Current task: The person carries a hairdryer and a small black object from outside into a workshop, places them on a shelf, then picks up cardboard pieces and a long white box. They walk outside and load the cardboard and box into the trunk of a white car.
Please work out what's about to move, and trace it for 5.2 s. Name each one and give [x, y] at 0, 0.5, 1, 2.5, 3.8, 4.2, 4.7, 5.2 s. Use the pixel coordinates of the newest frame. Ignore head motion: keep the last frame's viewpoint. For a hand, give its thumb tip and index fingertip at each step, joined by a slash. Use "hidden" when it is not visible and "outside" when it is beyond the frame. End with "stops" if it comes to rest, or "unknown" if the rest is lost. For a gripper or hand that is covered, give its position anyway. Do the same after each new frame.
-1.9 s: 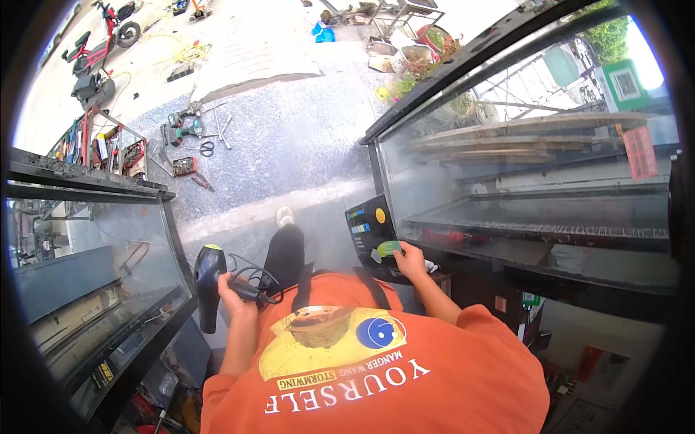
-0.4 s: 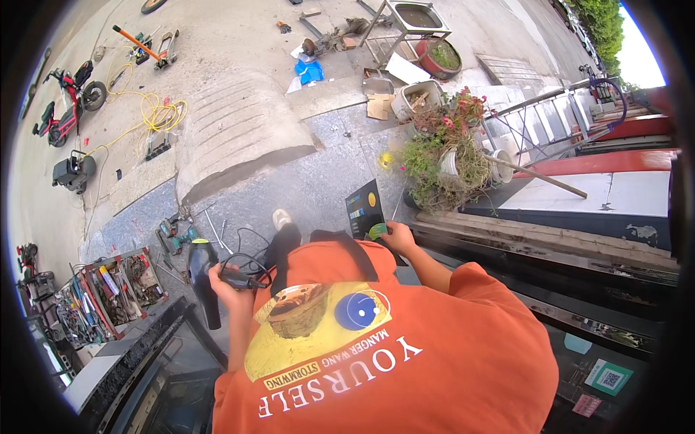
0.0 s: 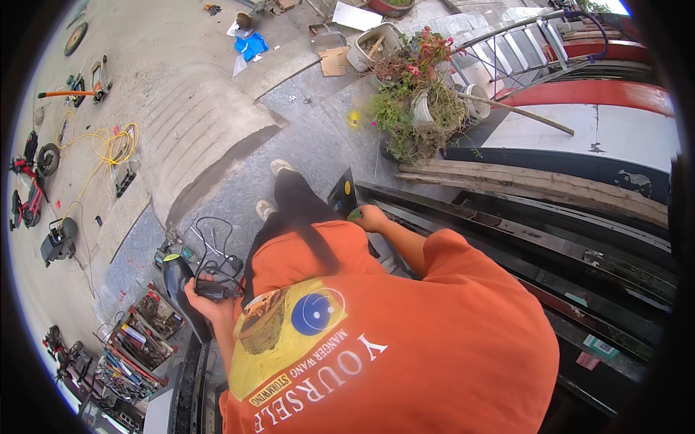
black hairdryer with green grille and cord: [181, 286] [167, 253] [178, 264] [190, 276] [202, 341] [178, 334] [121, 274] [100, 241]
black printed cardboard card with brown back: [343, 195] [332, 164] [332, 137] [349, 128] hidden [332, 148] stops
left hand: [191, 277]/[200, 279] [177, 248]/[191, 250] [185, 256]/[197, 255] [193, 266]/[206, 261] [200, 330]/[206, 325] [176, 324]/[182, 319] [129, 260]/[140, 256] [118, 239]/[136, 244]
right hand: [354, 221]/[357, 217] [349, 183]/[341, 163] [349, 160]/[342, 143] [360, 153]/[361, 155] [276, 164]/[279, 164] [250, 161]/[253, 161] [132, 218]/[139, 213] [133, 253]/[136, 244]

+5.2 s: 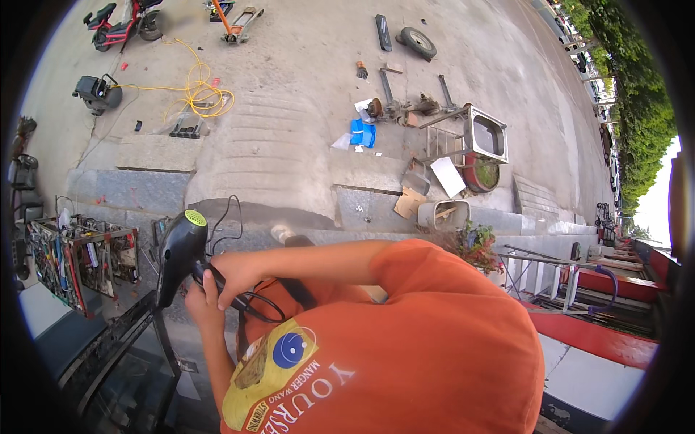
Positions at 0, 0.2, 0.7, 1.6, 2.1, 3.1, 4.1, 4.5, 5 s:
black hairdryer with green grille and cord: [181, 250] [188, 250] [232, 193] [229, 237] [223, 236] [227, 410] outside outside outside
left hand: [206, 271]/[211, 277] [209, 276]/[217, 289] [213, 318]/[223, 324] [263, 345]/[263, 352] outside outside outside outside outside
right hand: [227, 309]/[224, 292] [228, 300]/[226, 293] [250, 243]/[252, 233] [244, 262]/[242, 260] [253, 262]/[251, 255] [221, 395]/[215, 393] outside outside outside

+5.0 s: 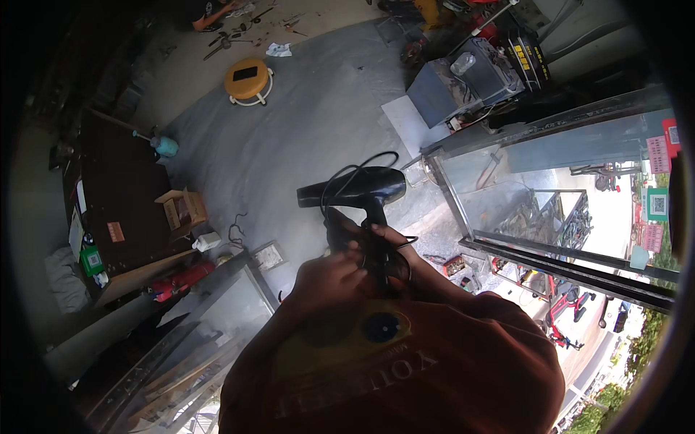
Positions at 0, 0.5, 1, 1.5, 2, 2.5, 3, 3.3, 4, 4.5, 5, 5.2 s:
black hairdryer with green grille and cord: [364, 189] [344, 113] [356, 149] [293, 74] [278, 75] [270, 103] [268, 109] [275, 107] [295, 117] [281, 103] [246, 80] [241, 77]
round yellow rolling stool: [248, 80] [248, 80] [248, 80] [248, 80] [248, 80] [251, 90] [263, 98] [289, 95] [356, 93] stops
left hand: [364, 272]/[357, 270] [301, 172]/[292, 177] [172, 109]/[173, 123] [185, 78]/[187, 85] [218, 82]/[215, 87] [235, 89]/[231, 98] [243, 102]/[242, 107] [274, 99]/[272, 105] [325, 108]/[321, 117] [243, 116]/[240, 122] [210, 92]/[206, 97] [189, 84]/[186, 87]
right hand: [375, 227]/[351, 227] [346, 145]/[335, 148] [333, 167]/[335, 167] [275, 96]/[277, 97] [255, 89]/[263, 86] [250, 110]/[259, 107] [248, 108]/[259, 110] [255, 106]/[264, 109] [268, 116]/[280, 118] [261, 109]/[272, 111] [233, 88]/[242, 88] [230, 87]/[237, 84]

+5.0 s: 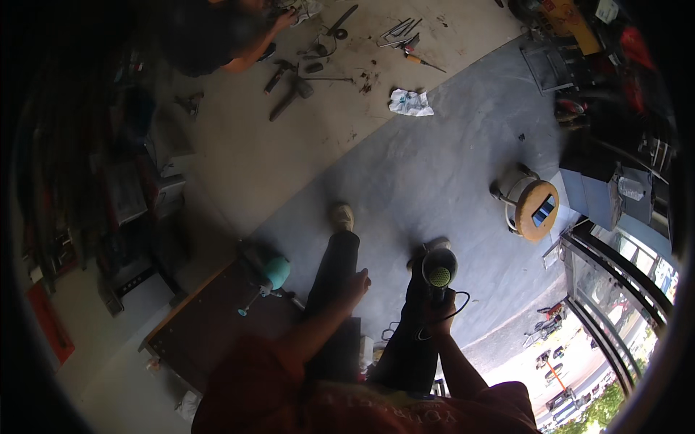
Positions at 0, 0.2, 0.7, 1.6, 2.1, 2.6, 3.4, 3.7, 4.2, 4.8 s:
black hairdryer with green grille and cord: [439, 266] [435, 269] [420, 278] [294, 144] [204, 130] [173, 92] [152, 82] [145, 71] [122, 49] outside
left hand: [365, 268]/[367, 285] [322, 266]/[325, 283] [259, 268]/[259, 273] [140, 212]/[145, 221] [100, 177]/[101, 175] [85, 127]/[86, 131] [88, 124]/[90, 125] [89, 99]/[92, 101] [92, 50]/[95, 50] [109, 12]/[112, 10]
right hand: [430, 295]/[442, 292] [429, 303]/[441, 298] [424, 322]/[428, 310] [311, 187]/[322, 171] [192, 169]/[206, 171] [161, 122]/[162, 127] [134, 111]/[143, 110] [123, 99]/[131, 103] [102, 72]/[108, 70] [125, 5]/[132, 2]

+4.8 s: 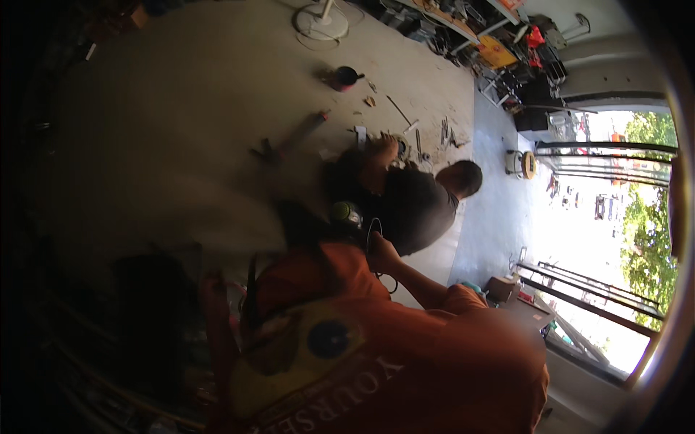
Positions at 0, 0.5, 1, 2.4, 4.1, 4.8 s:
black hairdryer with green grille and cord: [347, 217] [240, 98] [87, 106] hidden hidden hidden
left hand: [217, 280]/[218, 274] [163, 240]/[167, 240] [85, 213]/[87, 210] [23, 232]/[23, 230] [28, 278]/[28, 277] unknown
right hand: [361, 249]/[369, 240] [271, 151]/[278, 140] [131, 134]/[137, 124] unknown

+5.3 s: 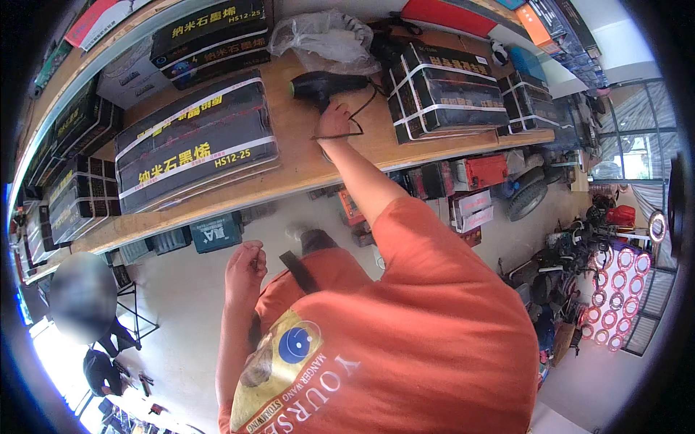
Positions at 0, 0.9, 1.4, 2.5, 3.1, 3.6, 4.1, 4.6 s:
black hairdryer with green grille and cord: [324, 87] [282, 116] hidden hidden hidden hidden hidden hidden
left hand: [254, 249]/[261, 246] [218, 305]/[215, 297] [214, 394]/[209, 388] outside/[191, 433] outside outside outside outside
right hand: [324, 118]/[335, 104] [233, 278]/[234, 269] [241, 258]/[246, 254] [147, 379]/[146, 376] [135, 362]/[135, 363] [135, 415]/[136, 414] [130, 401]/[130, 399] [132, 417]/[132, 416]

